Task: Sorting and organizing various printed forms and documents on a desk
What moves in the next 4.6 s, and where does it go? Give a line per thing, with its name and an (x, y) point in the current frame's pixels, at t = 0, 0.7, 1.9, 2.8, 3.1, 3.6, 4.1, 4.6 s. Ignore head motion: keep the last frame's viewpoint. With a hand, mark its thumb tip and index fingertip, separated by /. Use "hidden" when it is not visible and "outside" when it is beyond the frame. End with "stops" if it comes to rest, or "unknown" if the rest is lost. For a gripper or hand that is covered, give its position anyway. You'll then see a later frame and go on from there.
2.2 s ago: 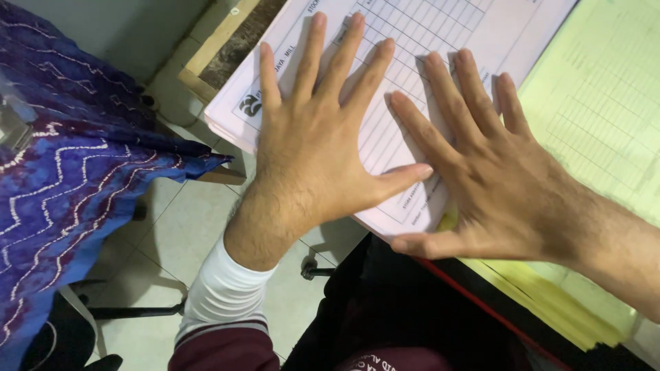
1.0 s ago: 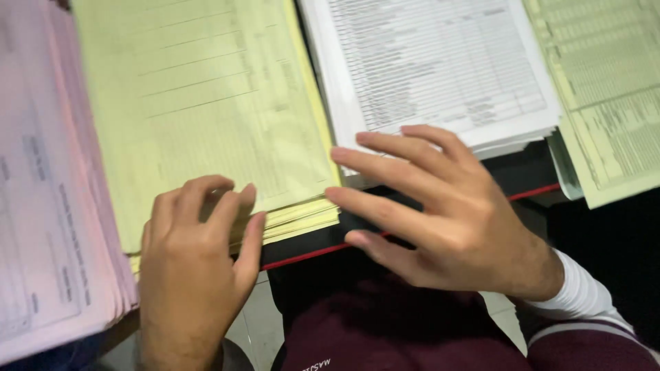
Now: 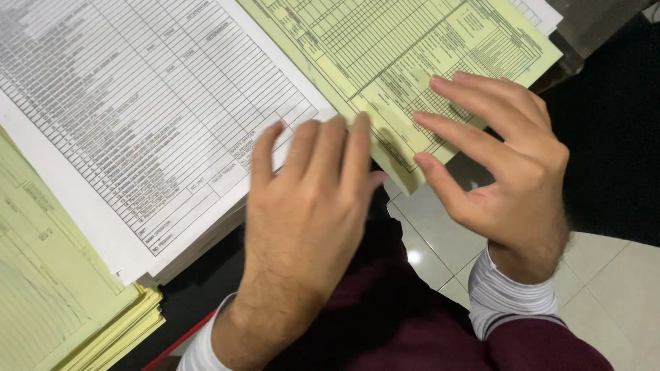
yellow-green form sheet with grid tables: (392, 46) (371, 31) (392, 96) (0, 269) (8, 251) (14, 231) (26, 223) (21, 216)
left hand: (386, 173)/(356, 119) (415, 126)/(425, 109) (276, 202)/(301, 205) outside outside/(7, 368) (70, 354)/(26, 339) (103, 337)/(31, 324) (97, 345)/(55, 322)
right hand: (414, 142)/(416, 118) (482, 143)/(450, 109) (477, 140)/(497, 137) (81, 297)/(45, 326) (70, 304)/(33, 324) (100, 306)/(33, 307) (101, 317)/(25, 297) (39, 292)/outside

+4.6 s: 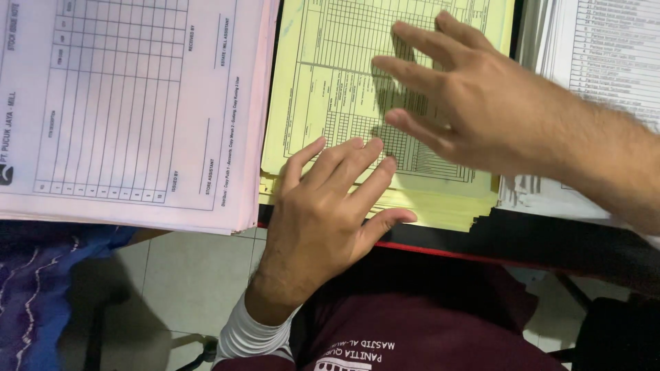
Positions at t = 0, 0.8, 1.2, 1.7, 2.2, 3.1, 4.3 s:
left hand: (415, 212)/(390, 161) (396, 156)/(378, 99) (392, 153)/(379, 97) (393, 156)/(378, 95) (394, 153)/(379, 97) (393, 154)/(378, 96) (402, 160)/(382, 96)
right hand: (393, 126)/(376, 60) (396, 157)/outside (394, 156)/outside (395, 155)/outside (391, 155)/outside (387, 155)/outside (404, 158)/outside

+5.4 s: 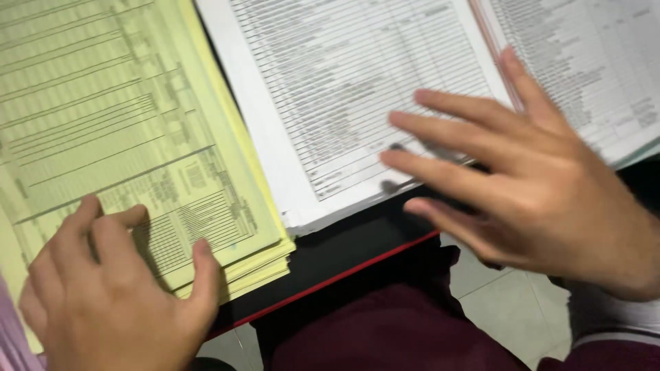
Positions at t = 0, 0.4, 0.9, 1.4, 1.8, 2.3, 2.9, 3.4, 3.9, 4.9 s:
white checklist sheet: (583, 62) (627, 69) outside (616, 34) (452, 70) (363, 54) (341, 12) (344, 9) (353, 37) (353, 37)
left hand: (196, 245)/(133, 220) (491, 227)/(489, 205) (563, 172)/(588, 156) (609, 166)/(633, 147) (522, 244)/(511, 239) (350, 203)/(355, 202) (343, 204)/(340, 167) (356, 194)/(341, 168) (350, 201)/(344, 180) (352, 82)/outside
right hand: (413, 215)/(391, 163) (556, 146)/(584, 103) (627, 114)/(632, 78) outside (539, 235)/(518, 196) (473, 157)/(442, 156) (454, 135)/(424, 128) (422, 176)/(404, 142) (355, 135)/(322, 47) (252, 3)/outside

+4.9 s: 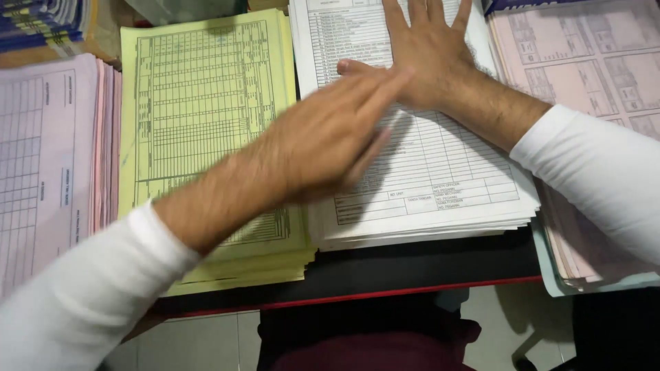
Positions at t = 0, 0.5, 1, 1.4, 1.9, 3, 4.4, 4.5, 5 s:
pink sheet with printed boxes: (588, 98) (588, 98) (588, 98) (588, 98) (588, 98) outside outside outside (372, 187)
left hand: (396, 133)/(408, 75) (360, 48)/(382, 8) (366, 58)/(380, 8) (373, 63)/(384, 12) (424, 191)/(462, 136) (438, 219)/(471, 139) (636, 237)/(629, 242) (623, 223)/(600, 264) (306, 292)/(311, 276)
right hand: (341, 66)/outside (361, 66)/outside (406, 201)/(398, 115) (433, 293)/(426, 200) (427, 289)/(429, 194) outside outside outside (491, 231)/(469, 240)

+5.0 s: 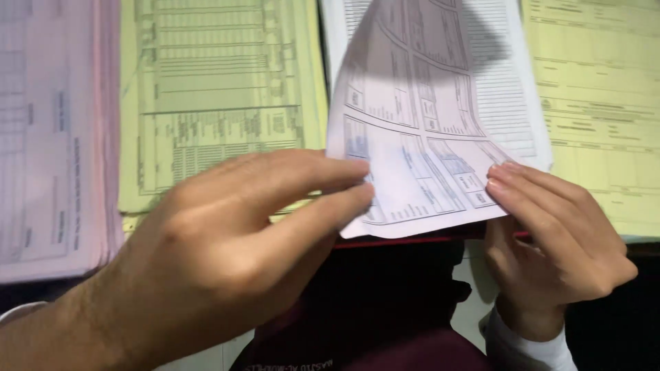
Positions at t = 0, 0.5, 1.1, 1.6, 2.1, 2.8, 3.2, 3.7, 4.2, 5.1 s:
pink sheet with printed boxes: (412, 113) outside outside outside outside outside outside outside outside outside
left hand: (346, 209)/(355, 192) (4, 247)/outside outside outside outside outside outside outside (12, 287)/(18, 235) outside
right hand: (510, 176)/(490, 183) (204, 204)/(195, 216) (40, 256)/(25, 258) (29, 268)/(7, 272) (175, 226)/(142, 202) (62, 116)/(27, 70) (50, 117)/(13, 69) (57, 117)/(14, 55) (32, 128)/outside outside

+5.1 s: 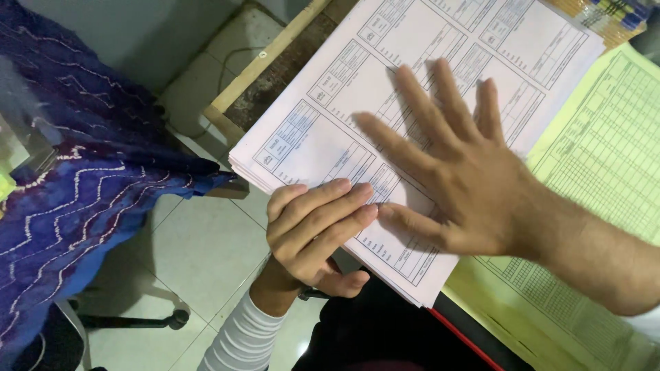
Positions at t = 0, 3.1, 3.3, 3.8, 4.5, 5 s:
left hand: (367, 278)/(374, 209) (460, 144)/(484, 164) (577, 171)/(553, 170) outside outside outside
right hand: (383, 217)/(358, 115) outside outside outside outside outside

